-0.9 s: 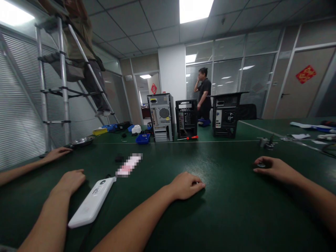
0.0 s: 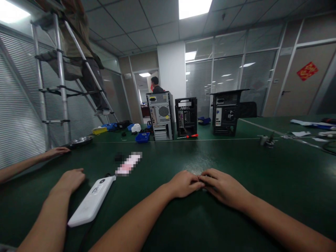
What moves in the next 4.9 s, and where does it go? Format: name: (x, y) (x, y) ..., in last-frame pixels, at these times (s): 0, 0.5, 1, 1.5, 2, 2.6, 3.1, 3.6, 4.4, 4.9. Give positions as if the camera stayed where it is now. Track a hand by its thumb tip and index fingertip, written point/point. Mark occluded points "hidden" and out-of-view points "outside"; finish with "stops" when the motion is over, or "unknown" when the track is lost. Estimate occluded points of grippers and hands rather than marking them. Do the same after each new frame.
small metal cylinder: (204, 183) (206, 183) (207, 184) (233, 172) (252, 163) (252, 163) (252, 163) (252, 163) (252, 163) (245, 157)
right hand: (208, 187)/(197, 179) (215, 179)/(201, 165) (205, 186)/(202, 185) (239, 156)/(236, 158) (258, 149)/(252, 154) (252, 156)/(250, 154) (251, 155)/(250, 156) (251, 156)/(252, 156) (251, 156)/(253, 158) (243, 160)/(242, 155)

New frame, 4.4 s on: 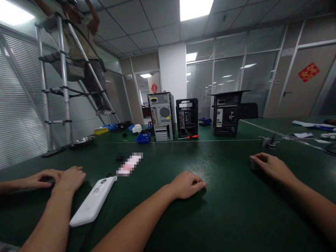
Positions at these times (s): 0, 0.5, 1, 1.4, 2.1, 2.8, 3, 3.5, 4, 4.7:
small metal cylinder: (254, 165) (247, 159) (210, 184) (210, 184) (209, 185) (240, 175) (247, 172) (263, 166) stops
right hand: (253, 157)/(254, 159) (244, 161)/(243, 156) (212, 188)/(202, 182) (215, 182)/(202, 174) (207, 188)/(205, 186) (242, 157)/(240, 159) (253, 156)/(252, 158) (271, 147)/(267, 151) (261, 158)/(259, 157) (261, 162)/(260, 161)

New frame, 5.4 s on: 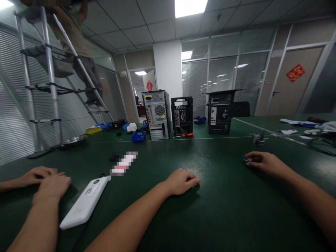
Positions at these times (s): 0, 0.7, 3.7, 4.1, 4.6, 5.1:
small metal cylinder: (248, 160) (202, 178) (252, 161) stops
right hand: (248, 163)/(245, 158) (201, 184)/(194, 174) (255, 157)/(256, 156) (255, 157)/(256, 157) (254, 158)/(255, 158) (249, 155)/(249, 156)

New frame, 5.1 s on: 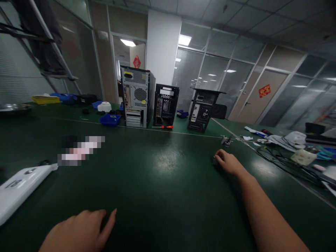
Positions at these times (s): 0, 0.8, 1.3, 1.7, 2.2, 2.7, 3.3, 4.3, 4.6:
small metal cylinder: (216, 160) (217, 158) (192, 162) (174, 173) hidden hidden hidden (222, 164) (222, 164)
right hand: (216, 156)/(216, 157) (215, 163)/(216, 157) (194, 167)/(188, 159) (174, 181)/(170, 168) (187, 166)/(182, 158) (174, 179)/(174, 176) (217, 156)/(216, 157) (225, 156)/(225, 154) (223, 157)/(222, 154)

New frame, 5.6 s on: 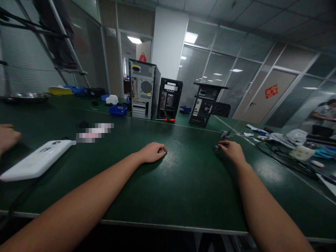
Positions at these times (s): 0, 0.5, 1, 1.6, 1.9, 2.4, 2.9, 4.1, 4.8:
small metal cylinder: (217, 150) (217, 150) (217, 150) (193, 149) (176, 155) hidden hidden (215, 149) (216, 150)
left hand: (166, 153)/(167, 153) (166, 153)/(167, 153) (166, 153)/(167, 153) (169, 154)/(168, 154) (172, 155)/(171, 157) (170, 152)/(170, 153) (174, 150)/(170, 155) (171, 151)/(169, 154) (171, 152)/(169, 156)
right hand: (220, 144)/(219, 143) (218, 145)/(217, 143) (216, 145)/(218, 147) (193, 152)/(187, 146) (177, 160)/(171, 154) (185, 153)/(178, 146) (182, 147)/(180, 147) (217, 144)/(216, 142) (213, 147)/(216, 146)

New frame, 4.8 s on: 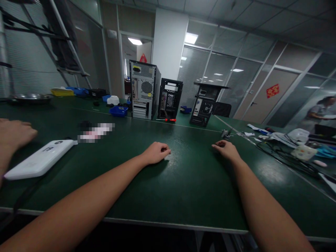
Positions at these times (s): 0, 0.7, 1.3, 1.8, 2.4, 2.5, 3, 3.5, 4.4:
small metal cylinder: (216, 149) (179, 153) (177, 154) (176, 154) (203, 152) (207, 151) (222, 150) stops
right hand: (213, 146)/(216, 146) (179, 156)/(173, 149) (183, 153)/(173, 143) (174, 158)/(172, 155) (203, 142)/(202, 144) (211, 142)/(210, 144) (224, 137)/(222, 139) (223, 143)/(225, 144) (222, 145)/(223, 146)

